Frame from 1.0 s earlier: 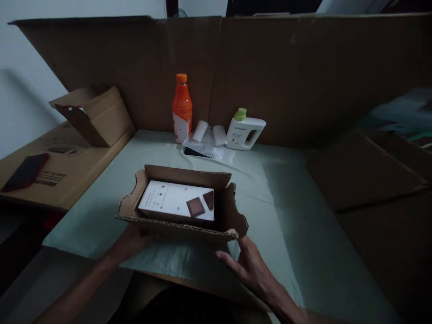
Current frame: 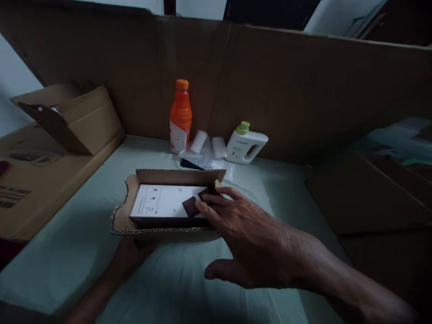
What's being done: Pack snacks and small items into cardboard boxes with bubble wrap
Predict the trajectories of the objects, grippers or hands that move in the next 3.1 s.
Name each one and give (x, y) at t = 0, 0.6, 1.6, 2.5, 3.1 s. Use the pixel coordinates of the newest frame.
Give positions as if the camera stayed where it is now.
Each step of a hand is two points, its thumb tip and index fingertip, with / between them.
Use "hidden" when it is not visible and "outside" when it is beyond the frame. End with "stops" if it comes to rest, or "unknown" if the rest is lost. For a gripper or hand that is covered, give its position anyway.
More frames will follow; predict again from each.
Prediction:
open cardboard box with white carton: (172, 209) (178, 198) (172, 199) (184, 167) (191, 170)
bubble wrap piece: (198, 141) (198, 141) (198, 141) (226, 203) (234, 244)
left hand: (158, 237)/(153, 234) (157, 228)/(153, 219) (157, 227)/(151, 219) (166, 194)/(158, 181) (209, 265)/(193, 217)
right hand: (203, 273)/(191, 207) (238, 209)/(219, 207) (265, 213)/(262, 210) (237, 203)/(234, 189) (270, 276)/(247, 260)

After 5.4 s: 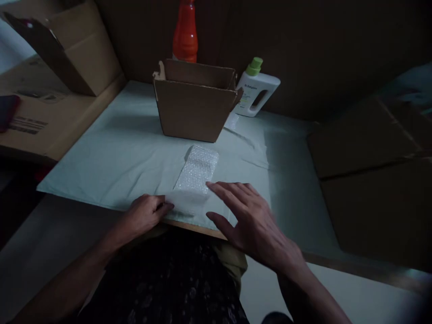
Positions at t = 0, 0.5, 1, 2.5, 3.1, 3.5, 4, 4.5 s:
open cardboard box with white carton: (196, 102) (196, 102) (196, 102) (196, 102) (198, 101) (191, 115) (183, 117) (218, 119)
bubble wrap piece: (194, 181) (192, 177) (188, 180) (190, 187) (249, 66) (224, 123) hidden hidden
left hand: (171, 206)/(162, 216) (174, 195)/(172, 187) (175, 198)/(181, 193) (182, 189)/(185, 182) (181, 99)/(185, 101) (171, 119)/(179, 123) (151, 140)/(118, 110) (182, 145)/(175, 130)
right hand: (205, 214)/(196, 190) (191, 212)/(188, 204) (200, 202)/(197, 195) (197, 193)/(196, 183) (258, 50)/(258, 52) (214, 104)/(225, 104) (235, 140)/(238, 129) (239, 146)/(241, 136)

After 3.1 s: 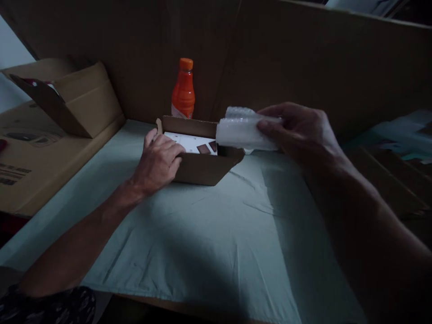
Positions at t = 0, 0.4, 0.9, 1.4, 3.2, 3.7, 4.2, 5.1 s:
open cardboard box with white carton: (197, 155) (191, 173) (182, 173) (219, 175) (336, 184) stops
open cardboard box with snack bags: (69, 97) (69, 97) (69, 97) (69, 97) (69, 97) (69, 97) (89, 106) (192, 186)
bubble wrap piece: (246, 131) (224, 175) hidden hidden hidden hidden hidden hidden
left hand: (179, 155)/(184, 156) (169, 184)/(178, 186) (145, 201)/(111, 173) (180, 203)/(172, 183) (287, 323)/(293, 296) (114, 135)/(106, 115) (71, 104)/(72, 103) (172, 214)/(161, 198)
right hand: (256, 124)/(254, 122) (213, 156)/(224, 158) (238, 197)/(239, 182) (243, 204)/(243, 191) (293, 235)/(287, 224) (195, 252)/(186, 239) (197, 246)/(191, 236) (224, 224)/(224, 202)

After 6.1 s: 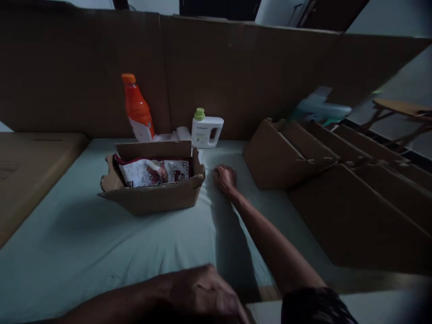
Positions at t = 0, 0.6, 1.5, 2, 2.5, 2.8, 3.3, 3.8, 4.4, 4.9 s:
open cardboard box with snack bags: (157, 179) (157, 179) (160, 172) (167, 166) stops
bubble wrap piece: (183, 134) (190, 133) (221, 220) (219, 218) (185, 270) (177, 270) (184, 244) (185, 237) (188, 239) (187, 243)
left hand: (244, 298)/outside (176, 212)/(180, 214) (140, 197)/(135, 187) (165, 222)/(162, 203) (179, 259)/(175, 236) (171, 275)/(171, 255) (154, 262)/(164, 250) (171, 273)/(183, 261) (180, 250)/(181, 241) (176, 243)/(180, 229)
right hand: (216, 172)/(213, 170) (205, 136)/(202, 139) (191, 186)/(189, 179) (224, 205)/(223, 199) (218, 218)/(213, 213) (192, 234)/(184, 233) (195, 267)/(189, 253) (193, 274)/(189, 254) (194, 262)/(190, 254) (194, 246)/(195, 231)

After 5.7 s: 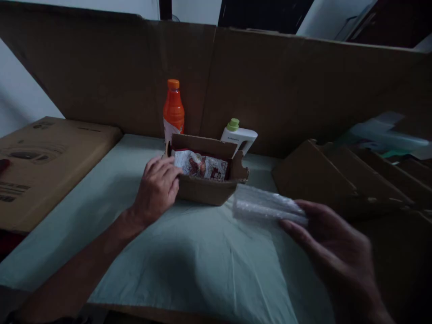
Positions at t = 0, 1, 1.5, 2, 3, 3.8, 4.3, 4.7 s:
open cardboard box with snack bags: (203, 171) (202, 169) (166, 181) (216, 189) (416, 290) hidden hidden hidden
bubble wrap piece: (269, 206) (195, 168) (195, 168) (195, 168) hidden hidden hidden hidden
smartphone in red case: (3, 166) (3, 166) (3, 166) (3, 166) (3, 166) (3, 166) outside (73, 198)
left hand: (174, 176)/(183, 173) (162, 182)/(152, 158) (160, 211)/(158, 188) (196, 221)/(182, 193) (317, 290)/(317, 246) outside/(208, 320) outside unknown
right hand: (282, 218)/(288, 202) (261, 164)/(260, 165) (208, 217)/(214, 195) (253, 247)/(262, 222) outside (222, 292)/(217, 271) unknown

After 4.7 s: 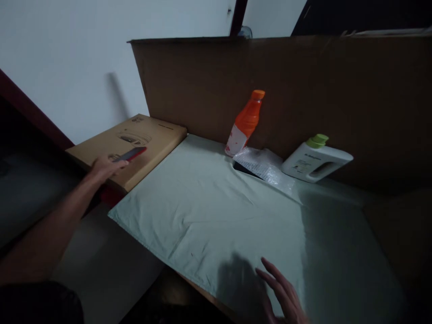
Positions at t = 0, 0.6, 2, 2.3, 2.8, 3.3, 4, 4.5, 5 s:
smartphone in red case: (142, 178) (300, 315) (297, 323) outside outside (264, 301) (178, 218) (127, 162) (131, 163)

